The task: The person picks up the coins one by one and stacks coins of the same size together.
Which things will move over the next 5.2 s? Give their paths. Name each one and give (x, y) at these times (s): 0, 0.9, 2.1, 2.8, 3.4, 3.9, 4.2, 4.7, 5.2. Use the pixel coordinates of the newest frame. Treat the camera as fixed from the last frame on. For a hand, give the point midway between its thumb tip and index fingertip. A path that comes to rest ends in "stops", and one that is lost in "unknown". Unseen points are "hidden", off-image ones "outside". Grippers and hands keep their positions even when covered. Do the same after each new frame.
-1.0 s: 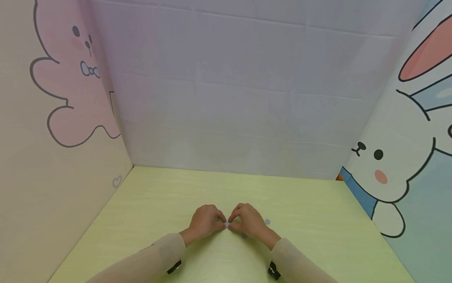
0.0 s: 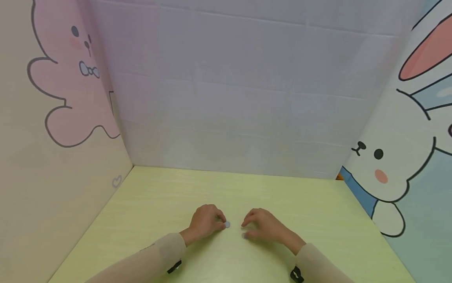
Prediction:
small silver coin: (244, 235) (244, 234) (256, 225) stops
left hand: (225, 225) (225, 225) (224, 225) (225, 226) (225, 226) (225, 225) (225, 225) (228, 224) (246, 225)
right hand: (242, 231) (242, 235) (254, 224) stops

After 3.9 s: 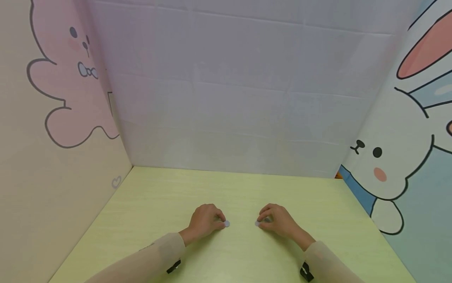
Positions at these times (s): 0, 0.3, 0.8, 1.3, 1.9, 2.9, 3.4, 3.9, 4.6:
left hand: (224, 225) (224, 225) (227, 223) (245, 224) (253, 225) stops
right hand: (257, 224) (257, 224) (257, 224) (258, 224) (258, 223) (257, 224) (260, 222) (268, 220) (266, 220)

